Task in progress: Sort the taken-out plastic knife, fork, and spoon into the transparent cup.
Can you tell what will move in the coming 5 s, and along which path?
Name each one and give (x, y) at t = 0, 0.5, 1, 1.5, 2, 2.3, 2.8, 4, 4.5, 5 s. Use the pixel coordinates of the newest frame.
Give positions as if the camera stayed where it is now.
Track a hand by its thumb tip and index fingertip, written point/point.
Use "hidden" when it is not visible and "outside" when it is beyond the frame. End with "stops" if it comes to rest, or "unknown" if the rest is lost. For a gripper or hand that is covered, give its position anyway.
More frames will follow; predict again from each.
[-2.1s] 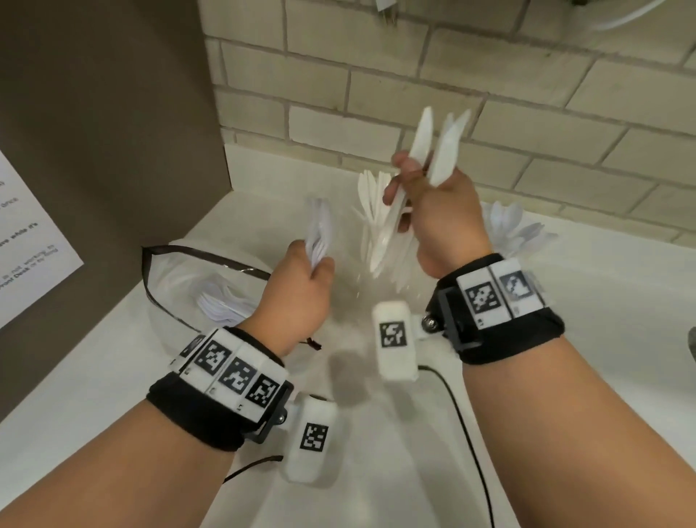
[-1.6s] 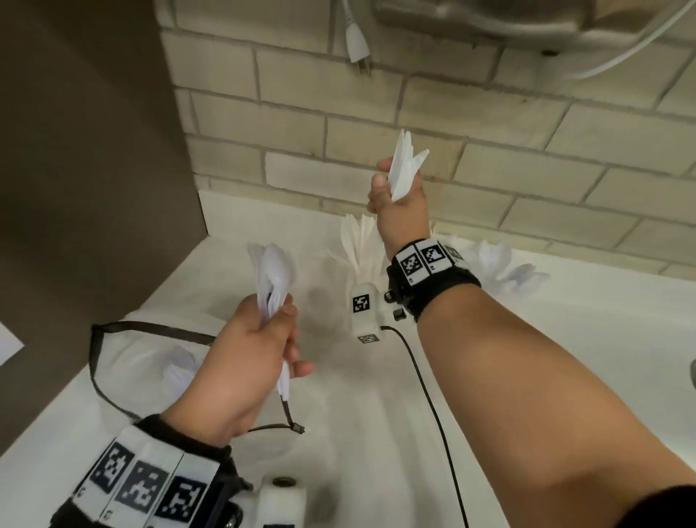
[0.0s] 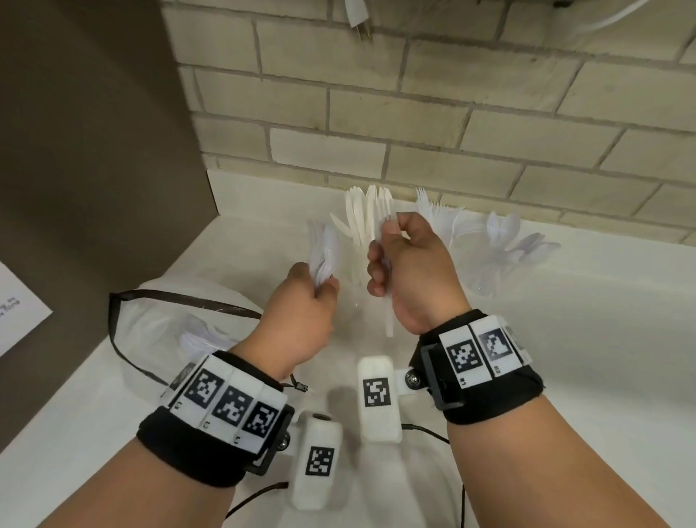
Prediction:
clear zip bag with dark rim: (179, 332) (179, 332) (179, 332) (179, 332) (179, 332) (179, 332) (179, 332) (270, 332) (339, 351) (312, 350)
bunch of plastic cutlery, mostly spoons: (324, 267) (333, 275) (335, 275) (321, 288) (327, 288) (334, 290) (365, 292) hidden hidden hidden
bunch of plastic forks: (386, 256) (382, 243) (381, 258) (385, 271) (481, 178) hidden hidden hidden hidden hidden
left hand: (332, 272)/(326, 283) (346, 292)/(336, 279) (339, 264)/(353, 269) (324, 267)/(342, 275) (334, 269)/(350, 274) (341, 271)/(358, 278) (369, 272)/(394, 288) (325, 307)/(339, 311) (363, 298)/(359, 282) (303, 392)/(302, 300)
right hand: (384, 220)/(379, 232) (344, 242)/(346, 239) (343, 250)/(346, 256) (379, 229)/(371, 235) (470, 177)/(474, 161) (439, 206)/(460, 185) (401, 217)/(403, 203) (511, 235)/(511, 220) (431, 239)/(415, 236) (333, 366)/(335, 311)

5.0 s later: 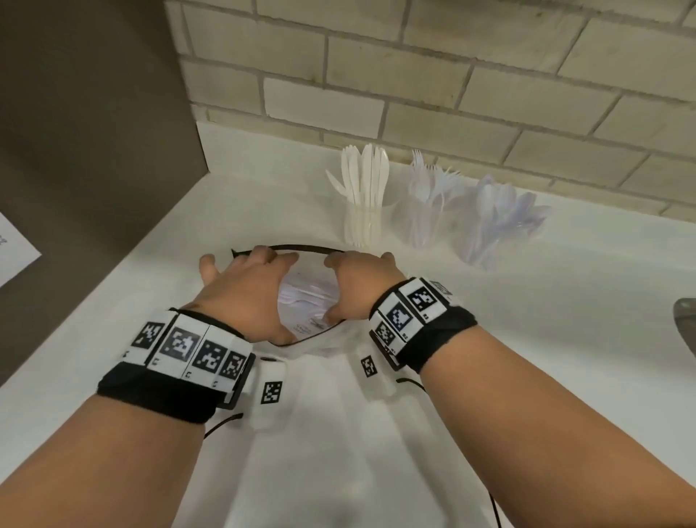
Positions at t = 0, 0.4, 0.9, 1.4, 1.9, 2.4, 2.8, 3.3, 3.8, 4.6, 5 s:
clear zip bag with dark rim: (307, 299) (304, 308) (335, 348) (335, 347) (331, 345) (329, 342) (354, 325) stops
bunch of plastic cutlery, mostly spoons: (308, 294) (308, 308) (338, 329) (336, 331) (337, 328) (346, 308) (352, 299) (360, 270) (399, 193) (366, 202) (330, 183)
left hand: (296, 340)/(296, 255) (310, 353)/(302, 265) (341, 360)/(329, 301) (327, 370)/(328, 293) (312, 350)/(315, 291) (287, 307)/(300, 298) (360, 287)/(330, 213) (288, 222)/(317, 215) (336, 225)/(387, 244) (403, 225)/(405, 222) (368, 173)/(379, 200)
right hand: (326, 318)/(329, 268) (321, 330)/(321, 288) (341, 360)/(358, 316) (360, 345)/(357, 330) (357, 343)/(360, 335) (359, 333)/(353, 317) (350, 320)/(348, 299) (345, 291)/(346, 274) (358, 216)/(365, 176) (333, 257)/(327, 250) (333, 248)/(346, 245)

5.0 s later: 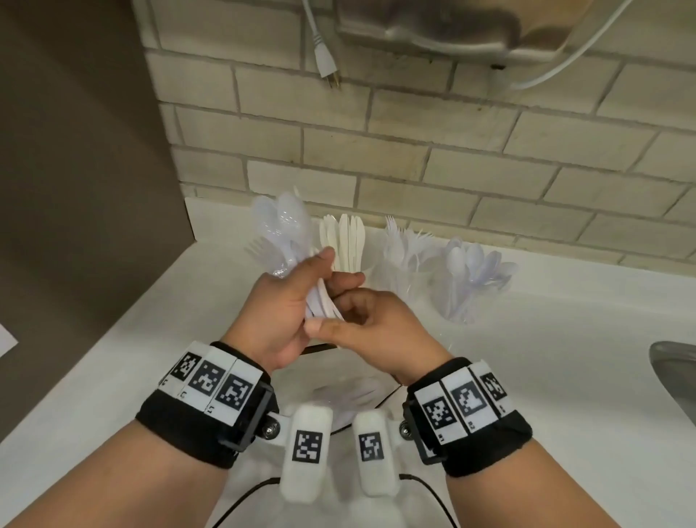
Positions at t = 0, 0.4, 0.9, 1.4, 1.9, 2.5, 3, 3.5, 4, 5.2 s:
bunch of plastic cutlery, mostly spoons: (301, 267) (308, 290) (299, 293) (292, 281) (305, 282) (318, 269) (319, 267) (330, 271) (336, 276) (309, 278)
white plastic knife: hidden (330, 293) (336, 306) (372, 190) hidden hidden hidden hidden hidden hidden
bunch of plastic forks: hidden hidden hidden hidden hidden hidden (358, 230) (382, 216) (381, 232) (361, 235)
left hand: (336, 255)/(348, 278) (326, 266)/(352, 290) (321, 274)/(330, 296) (320, 270)/(325, 277) (332, 270)/(330, 281) (336, 275)/(331, 286) (311, 289)/(301, 274) (311, 296)/(305, 282) (346, 293)/(343, 301) (325, 273)/(338, 278)
right hand: (307, 324)/(321, 318) (348, 235)/(336, 236) (342, 256)/(341, 252) (369, 188)/(360, 189) (331, 213)/(330, 203) (325, 233)/(336, 231) (315, 240)/(327, 232) (356, 207)/(363, 223) (343, 233)/(342, 231) (326, 243)/(344, 243)

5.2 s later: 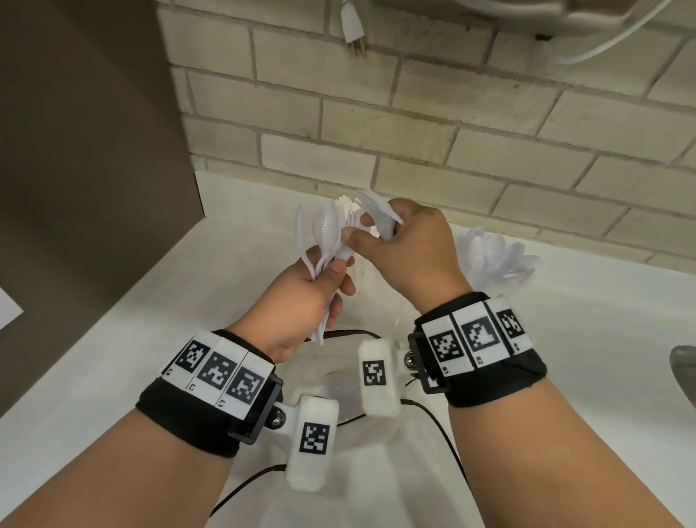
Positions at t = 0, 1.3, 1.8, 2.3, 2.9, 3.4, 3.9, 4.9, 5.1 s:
bunch of plastic cutlery, mostly spoons: (324, 261) (312, 268) (309, 267) (330, 273) (378, 291) (404, 303) (550, 206) hidden hidden
bunch of plastic forks: (383, 218) (455, 180) (454, 204) hidden hidden hidden hidden hidden hidden
left hand: (342, 256)/(355, 262) (328, 255)/(346, 259) (324, 255)/(342, 262) (348, 259)/(362, 269) (423, 332)/(405, 328) (434, 335)/(423, 338) (374, 384)/(360, 340) (348, 430)/(348, 355) (320, 430)/(328, 349)
right hand: (345, 225)/(364, 226) (454, 169)/(459, 153) (440, 202)/(458, 182) (434, 221)/(430, 208) (359, 267)/(368, 238) (393, 275)/(399, 266) (546, 189)/(555, 175) (365, 412)/(354, 359) (365, 437)/(354, 358)

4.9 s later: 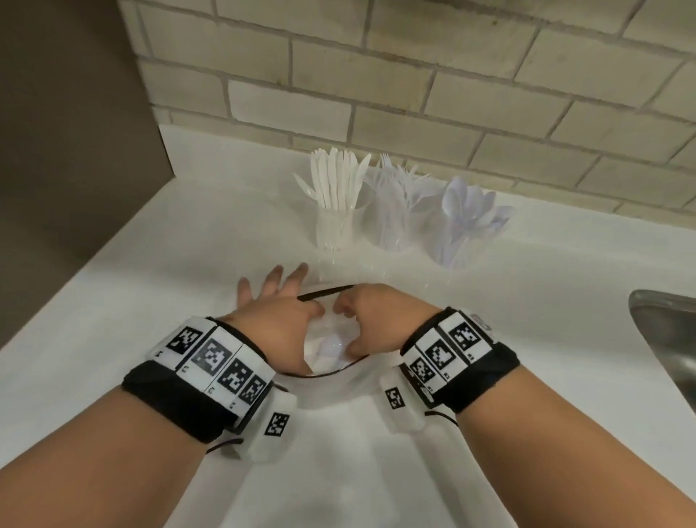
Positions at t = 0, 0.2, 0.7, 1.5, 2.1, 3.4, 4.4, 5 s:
clear zip bag with dark rim: (326, 337) (323, 341) (324, 345) (311, 349) (301, 339) stops
bunch of mixed plastic cutlery: (328, 351) (328, 351) (334, 348) (353, 317) (413, 244) (343, 213) (231, 198) (296, 220)
left hand: (329, 372)/(328, 306) (303, 374)/(308, 301) (298, 380)/(303, 309) (291, 372)/(297, 306) (313, 370)/(318, 314) (284, 188)/(336, 222) (267, 177)/(267, 209) (320, 241)/(326, 237)
right hand: (345, 356)/(334, 309) (346, 378)/(334, 309) (345, 369)/(348, 334) (342, 342)/(347, 335) (375, 231)/(368, 257) (302, 237)/(302, 230) (272, 287)/(283, 281) (288, 200)/(312, 220)

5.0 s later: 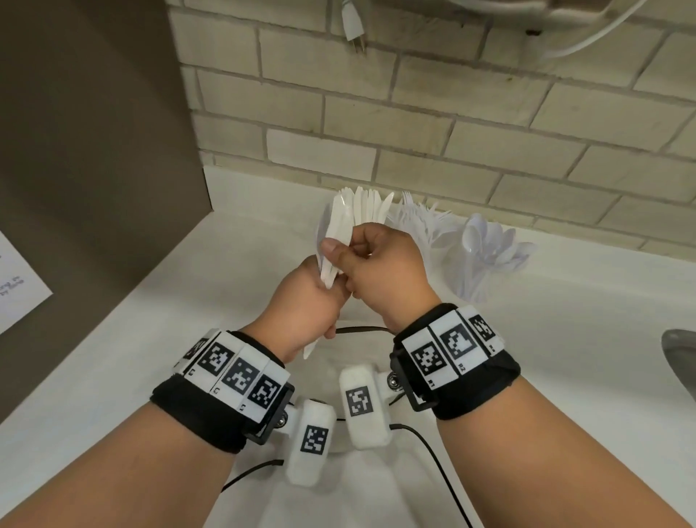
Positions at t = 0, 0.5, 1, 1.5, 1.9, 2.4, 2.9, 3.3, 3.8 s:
bunch of mixed plastic cutlery: (326, 256) (329, 254) (289, 253) (296, 255) (315, 263) (315, 264) (313, 261) (319, 256) (336, 264)
bunch of white plastic knives: (335, 250) (350, 270) (411, 168) hidden hidden hidden hidden hidden hidden
bunch of plastic forks: hidden hidden hidden hidden hidden (342, 257) (341, 262) (346, 259) (357, 257)
left hand: (348, 275)/(353, 272) (340, 251)/(347, 279) (297, 251)/(309, 272) (302, 250)/(312, 275) (322, 252)/(341, 273) (332, 249)/(356, 270) (328, 245)/(345, 264) (330, 249)/(345, 260) (349, 256)/(357, 263)
right hand: (322, 239)/(342, 257) (334, 234)/(343, 250) (400, 148)/(410, 152) (358, 206)/(369, 205) (349, 187)/(351, 189) (343, 235)/(356, 228) (342, 242)/(357, 228) (352, 241)/(358, 237) (360, 251)/(365, 249)

